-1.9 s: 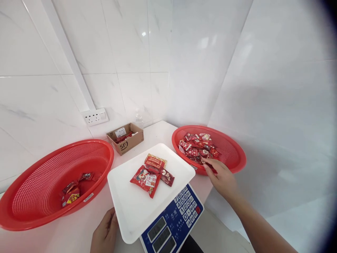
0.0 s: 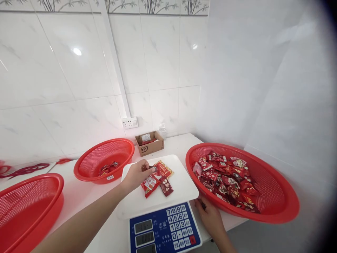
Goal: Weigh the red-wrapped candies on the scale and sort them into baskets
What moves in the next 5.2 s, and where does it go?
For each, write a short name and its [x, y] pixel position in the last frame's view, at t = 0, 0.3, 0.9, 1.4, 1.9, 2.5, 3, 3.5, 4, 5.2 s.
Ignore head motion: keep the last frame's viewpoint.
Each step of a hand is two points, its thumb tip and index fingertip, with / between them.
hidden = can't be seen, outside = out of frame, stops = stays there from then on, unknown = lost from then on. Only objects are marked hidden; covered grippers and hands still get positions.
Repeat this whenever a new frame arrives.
large red snack packet: [151, 184] [151, 184] [151, 184] [149, 192] [145, 190] [144, 188] [144, 188] [144, 188] [144, 195] [133, 176]
dark red wrapped candy: [166, 187] [166, 187] [166, 187] [166, 190] [161, 191] [161, 189] [161, 189] [161, 189] [161, 189] [156, 193]
small dark wrapped candy: [154, 171] [152, 170] [154, 169] hidden hidden [155, 175] [155, 176] [154, 177] [150, 177] [150, 177]
left hand: [154, 169]/[148, 171] [153, 169]/[149, 167] [156, 169]/[157, 165] [172, 188]/[170, 169] [164, 182]/[165, 166] [152, 172]/[156, 168] [157, 169]/[155, 166] [150, 172]/[153, 171] [156, 187]/[154, 168] [164, 196]/[167, 173]

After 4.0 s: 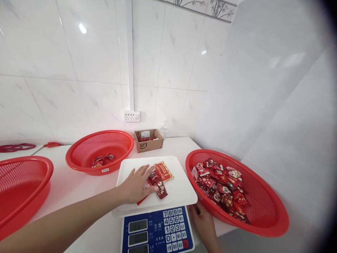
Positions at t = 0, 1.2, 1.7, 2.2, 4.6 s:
red plastic basket: [100, 152] [100, 152] [100, 152] [100, 152] [37, 213]
large red snack packet: [143, 193] [134, 172] [137, 176] stops
dark red wrapped candy: [161, 190] [153, 191] stops
left hand: [157, 186]/[155, 166] [165, 197]/[168, 173] unknown

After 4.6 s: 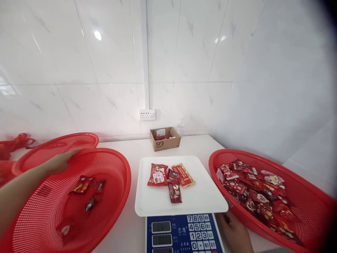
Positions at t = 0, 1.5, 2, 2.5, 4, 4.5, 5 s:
red plastic basket: [71, 204] [29, 224] [29, 224] [20, 212] [26, 181] stops
red plastic basket: [58, 147] [95, 149] [108, 150] stops
red and gold snack packet: [183, 175] [183, 175] [183, 175] [183, 175] [183, 175] [178, 169] [180, 177]
dark red wrapped candy: [175, 193] [175, 193] [175, 193] [175, 193] [175, 193] [173, 187] [173, 184]
left hand: [70, 164]/[82, 150] [98, 164]/[104, 159] [100, 183]/[97, 161] [81, 183]/[95, 159] [160, 180]/[166, 172] [137, 156]/[139, 149] [172, 177]/[177, 170]
right hand: [217, 211]/[215, 212] [217, 211]/[215, 213] [217, 211]/[216, 213] [217, 211]/[215, 213] [202, 194]/[196, 187] [169, 198]/[168, 172] [171, 193]/[175, 167]

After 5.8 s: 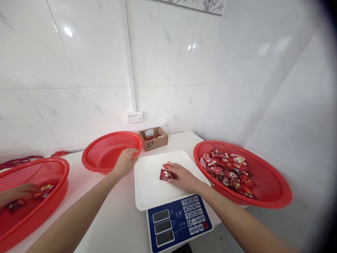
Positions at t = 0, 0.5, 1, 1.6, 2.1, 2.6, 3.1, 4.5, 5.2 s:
red and gold snack packet: [172, 173] [171, 169] [170, 172] [167, 186] [167, 195] [170, 204] [148, 173] hidden hidden
dark red wrapped candy: [165, 175] [161, 168] [151, 160] [157, 171] [164, 178] [167, 185] [142, 160] hidden [118, 158]
small dark wrapped candy: [132, 155] [115, 148] stops
left hand: [138, 154]/[139, 152] [163, 170]/[162, 174] [151, 160]/[154, 163] [157, 172]/[164, 174] [167, 187]/[168, 186] [168, 193]/[168, 195] [145, 165]/[145, 167] [126, 155]/[126, 148] [132, 157]/[133, 151]
right hand: [169, 180]/[163, 168] [167, 173]/[163, 170] [169, 169]/[169, 160] [163, 183]/[162, 171] [165, 179]/[164, 181] [167, 176]/[169, 186] [181, 174]/[178, 180] [210, 175]/[211, 173] [219, 179]/[213, 170]

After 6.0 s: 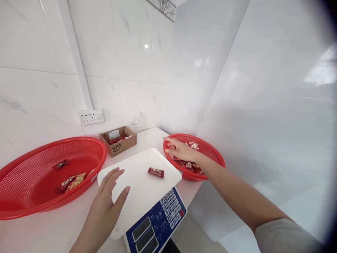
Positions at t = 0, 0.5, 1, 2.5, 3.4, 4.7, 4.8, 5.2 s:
dark red wrapped candy: [156, 172] [153, 176] [153, 176] [145, 181] [147, 183] [148, 182] [149, 183] [148, 176]
small bright red candy: hidden hidden hidden [132, 166] [127, 177] [138, 186] stops
dark red wrapped candy: hidden hidden hidden [139, 168] [139, 169] [135, 174] stops
left hand: [127, 186]/[124, 171] [129, 187]/[125, 171] [130, 190]/[129, 173] [130, 191]/[130, 174] [129, 191]/[130, 175] [129, 190]/[128, 174] [129, 191]/[130, 175] [129, 192]/[130, 176]
right hand: [167, 150]/[163, 139] [183, 167]/[182, 163] [182, 167]/[183, 166] [140, 186]/[137, 170] [146, 198]/[137, 181] [141, 197]/[134, 179] [148, 197]/[138, 176] [149, 183]/[143, 173]

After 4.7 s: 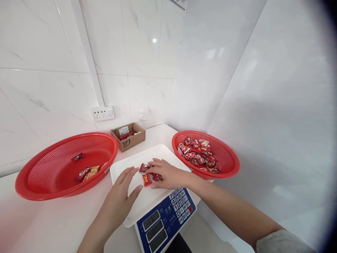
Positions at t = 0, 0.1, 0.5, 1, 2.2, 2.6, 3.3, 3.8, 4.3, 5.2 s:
small bright red candy: [147, 179] [147, 179] [147, 179] [147, 179] [147, 179] [147, 179] [147, 179] [147, 179] [154, 187] [155, 188]
dark red wrapped candy: [145, 168] [145, 168] [146, 168] [146, 168] [153, 164] [153, 164] [153, 164] [153, 164] [147, 164] [148, 166]
maroon wrapped candy: hidden hidden hidden [156, 163] [148, 176] [148, 176] [148, 176] [148, 176] [145, 179] [146, 179]
red and black wrapped candy: hidden hidden hidden hidden hidden hidden [191, 142] [166, 164] [156, 163] [157, 165]
right hand: [151, 190]/[144, 173] [157, 191]/[148, 170] [158, 178]/[152, 168] [154, 182]/[144, 173] [188, 159]/[184, 156] unknown

